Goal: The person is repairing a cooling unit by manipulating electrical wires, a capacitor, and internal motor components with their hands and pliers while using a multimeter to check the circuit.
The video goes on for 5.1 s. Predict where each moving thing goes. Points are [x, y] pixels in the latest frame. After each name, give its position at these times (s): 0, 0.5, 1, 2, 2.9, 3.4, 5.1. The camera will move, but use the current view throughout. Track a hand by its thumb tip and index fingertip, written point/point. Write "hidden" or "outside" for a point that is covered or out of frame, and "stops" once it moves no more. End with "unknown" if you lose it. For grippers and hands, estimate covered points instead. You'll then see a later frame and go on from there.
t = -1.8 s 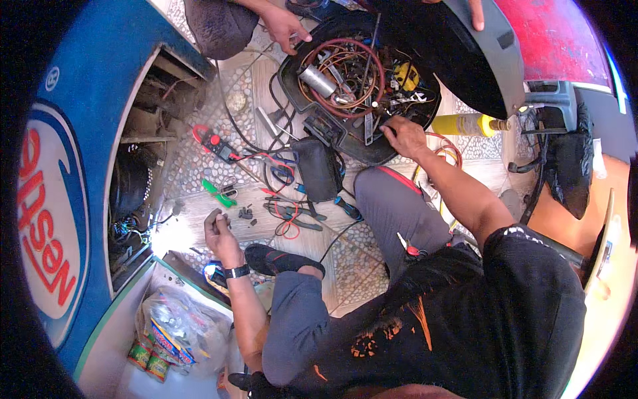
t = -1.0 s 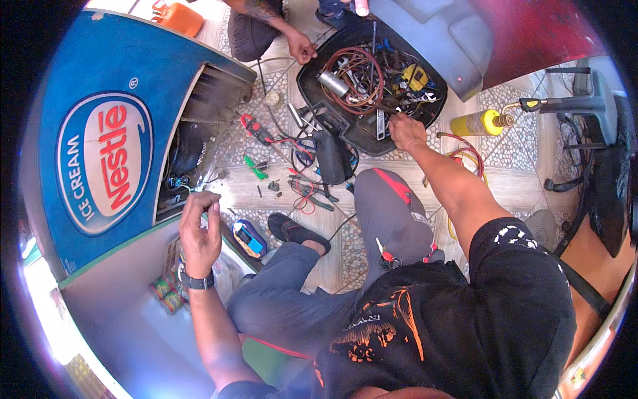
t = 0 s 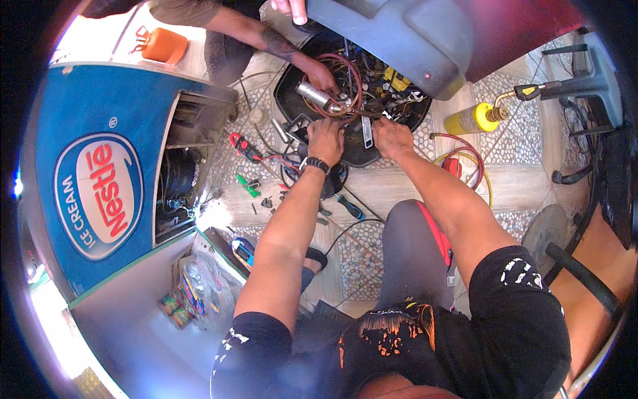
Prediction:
roll of black electrical tape: hidden [293, 92] [266, 100] [226, 173] [203, 188] [98, 229] hidden
left hand: [341, 130]/[339, 123] [330, 109]/[306, 103] [275, 107]/[272, 89] [229, 183]/[214, 169] [201, 207]/[192, 197] [106, 234]/[97, 232] unknown
right hand: [380, 134]/[380, 129] [381, 133]/[380, 128] [381, 129]/[382, 126] [287, 167]/[285, 154] [204, 191]/[202, 174] [280, 185]/[277, 171] [241, 196]/[246, 185]

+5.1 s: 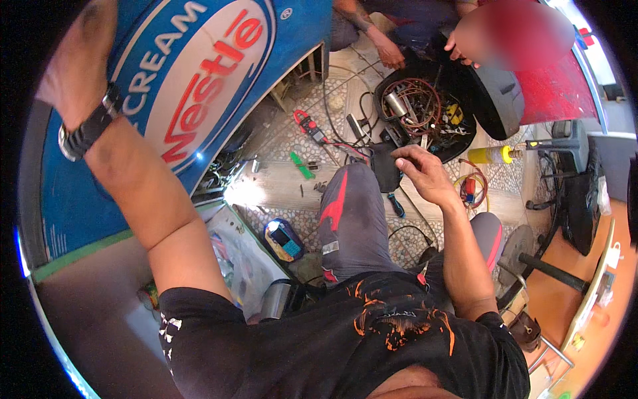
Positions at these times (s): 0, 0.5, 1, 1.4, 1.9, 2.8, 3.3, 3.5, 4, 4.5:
roll of black electrical tape: hidden hidden hidden [392, 116] [402, 109] [410, 100] [420, 105] [416, 104] [413, 111] [411, 107]
right hand: [402, 162]/[398, 155] [420, 168]/[416, 164] [393, 113]/[386, 103] [411, 124]/[399, 101] [413, 118]/[407, 101] [422, 110]/[418, 90] [427, 112]/[428, 98] [426, 110]/[424, 99] [429, 105]/[426, 97] [428, 116]/[421, 96]

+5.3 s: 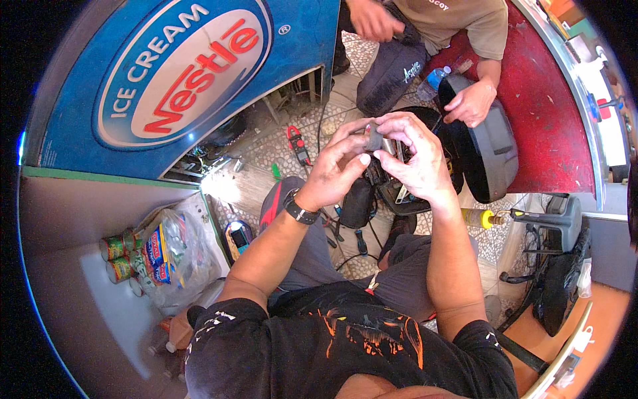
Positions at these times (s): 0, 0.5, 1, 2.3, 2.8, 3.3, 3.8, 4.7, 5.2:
roll of black electrical tape: [373, 139] [370, 142] [368, 141] [363, 145] [362, 137] [359, 135] [359, 132] [356, 137] [356, 131]
left hand: [370, 155]/[376, 145] [359, 150]/[373, 148] [358, 150]/[369, 139] [363, 155]/[366, 147] [361, 149]/[363, 140] [358, 150]/[362, 138] [355, 147]/[364, 134] [356, 151]/[358, 140] [355, 149]/[359, 137]
right hand: [380, 152]/[384, 129] [383, 149]/[388, 134] [384, 149]/[387, 136] [377, 149]/[382, 140] [372, 150]/[373, 139] [370, 150]/[374, 137] [370, 148]/[373, 132] [369, 147]/[368, 141] [366, 146]/[370, 134]

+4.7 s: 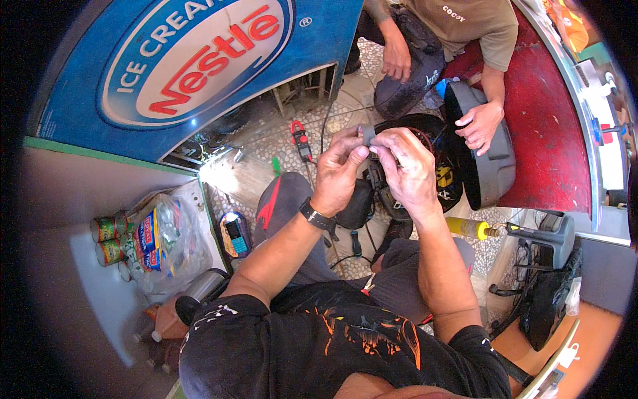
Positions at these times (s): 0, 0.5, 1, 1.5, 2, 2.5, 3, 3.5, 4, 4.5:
left hand: [366, 151]/[368, 140] [366, 149]/[370, 137] [365, 149]/[366, 141] [365, 149]/[370, 137] [362, 142]/[366, 133] [364, 147]/[364, 137] [363, 149]/[366, 145] [363, 151]/[366, 146] [365, 157]/[366, 150] [361, 162]/[364, 154]

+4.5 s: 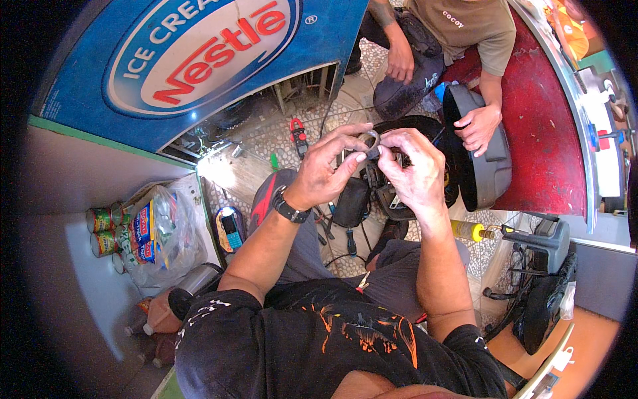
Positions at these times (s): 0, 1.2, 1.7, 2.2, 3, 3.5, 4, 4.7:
roll of black electrical tape: [369, 144] [366, 141] [367, 142] [320, 147] [341, 178] [443, 245] [403, 177] [271, 155]
black electrical wire lead: [222, 148] [222, 148] [222, 148] [222, 148] [222, 148] [222, 148] [222, 148] [210, 151]
left hand: [360, 156]/[364, 149] [362, 153]/[363, 144] [362, 155]/[361, 148] [318, 157]/[316, 152] [327, 168]/[345, 153] [317, 163]/[318, 154] [237, 233]/[237, 229] [227, 144]/[223, 147]
right hand: [384, 151]/[389, 143] [383, 144]/[384, 136] [380, 145]/[385, 136] [332, 144]/[334, 140] [351, 192]/[348, 167] [452, 249]/[452, 230] [412, 178]/[408, 171] [271, 153]/[272, 152]

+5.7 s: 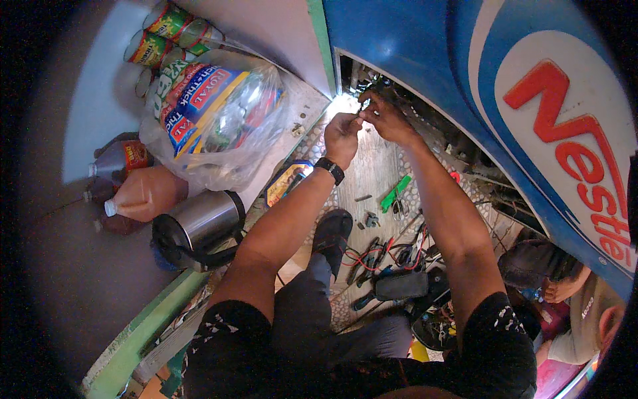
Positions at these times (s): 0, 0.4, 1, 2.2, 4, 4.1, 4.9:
roll of black electrical tape: [368, 106] [352, 107] [369, 124] [369, 116] [381, 110] [380, 123] [376, 116]
right hand: [361, 114]/[361, 103] [357, 112]/[354, 100] [368, 124]/[369, 129] [364, 113]/[366, 108] [372, 113]/[374, 103] [374, 123]/[374, 112] [373, 110]/[375, 106]

